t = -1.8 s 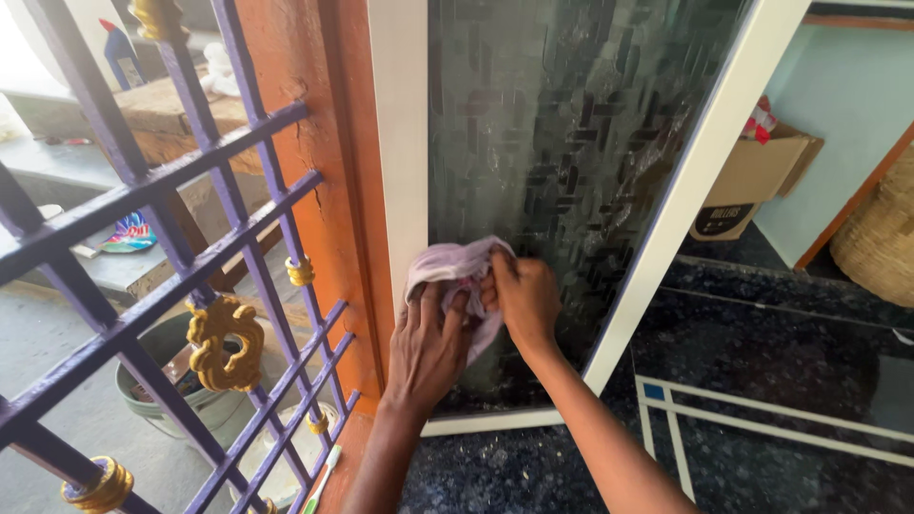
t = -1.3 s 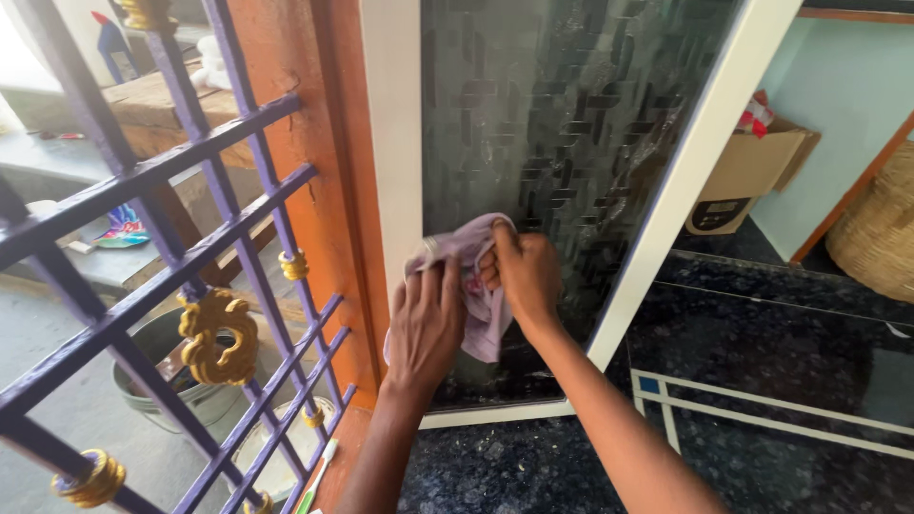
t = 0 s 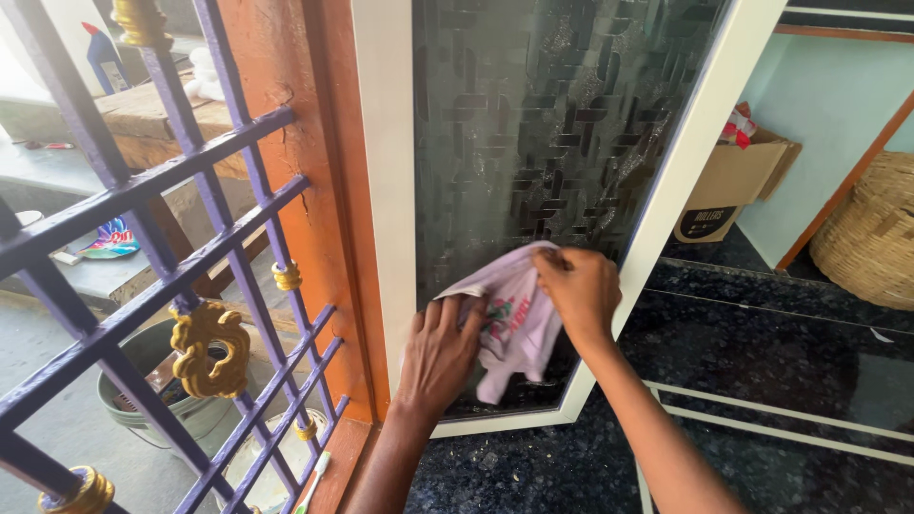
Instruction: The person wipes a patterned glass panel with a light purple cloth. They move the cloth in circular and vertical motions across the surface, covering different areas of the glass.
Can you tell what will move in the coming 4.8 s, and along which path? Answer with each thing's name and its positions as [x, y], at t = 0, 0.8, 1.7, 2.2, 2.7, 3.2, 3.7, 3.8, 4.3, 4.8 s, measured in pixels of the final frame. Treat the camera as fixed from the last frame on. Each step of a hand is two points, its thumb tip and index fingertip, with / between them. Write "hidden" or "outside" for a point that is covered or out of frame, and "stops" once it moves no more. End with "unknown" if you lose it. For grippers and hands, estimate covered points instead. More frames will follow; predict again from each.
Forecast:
light purple cloth: [506, 311] [508, 292] [520, 204] [498, 344] [492, 375] [494, 387] [521, 417] [539, 409] [543, 408] [549, 409]
left hand: [476, 336]/[479, 297] [513, 338]/[535, 312] [509, 251]/[540, 221] [491, 380]/[510, 354] [482, 410]/[497, 387] [477, 411]/[486, 402] [545, 400]/[523, 381] [546, 390]/[529, 372] [540, 377]/[530, 374] [532, 380]/[524, 379]
right hand: [532, 252]/[536, 266] [592, 242]/[585, 263] [609, 164]/[604, 186] [545, 328]/[553, 323] [536, 385]/[552, 375] [560, 380]/[543, 387] [633, 311]/[624, 304] [618, 310]/[609, 308] [615, 318]/[603, 311] [614, 320]/[606, 308]

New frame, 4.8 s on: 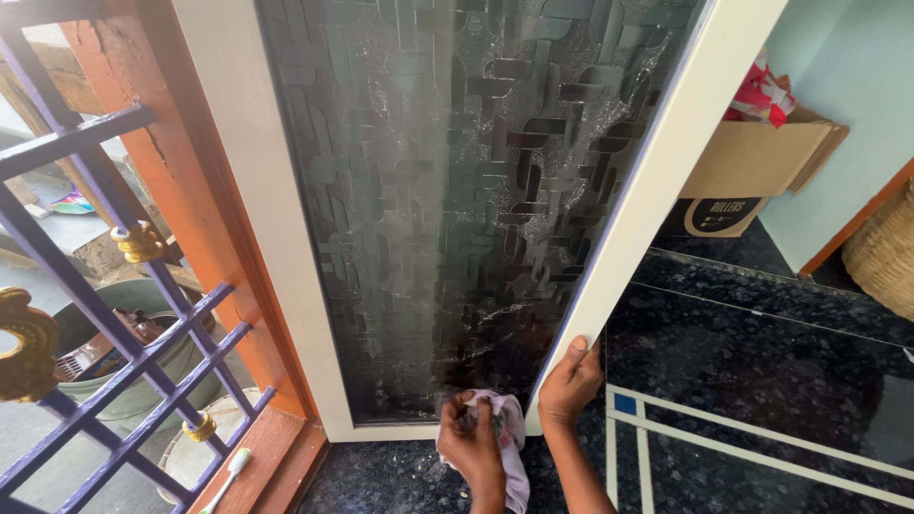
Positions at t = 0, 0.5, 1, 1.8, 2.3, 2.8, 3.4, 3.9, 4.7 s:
light purple cloth: [497, 435] [495, 436] [495, 437] [511, 441] [516, 438] [526, 450] [461, 450] [457, 454] [397, 437]
left hand: [482, 398]/[473, 396] [465, 396]/[460, 393] [464, 397]/[461, 400] [479, 400]/[477, 404] [489, 401]/[485, 403] [511, 407]/[505, 408] [410, 416]/[408, 419] [414, 421]/[410, 422] [390, 449]/[370, 424]
right hand: [582, 339]/[581, 320] [581, 340]/[578, 325] [582, 339]/[582, 325] [580, 342]/[580, 329] [581, 344]/[582, 333] [578, 353]/[572, 348] [570, 362]/[578, 342] [523, 423]/[529, 434] [423, 455]/[420, 434]

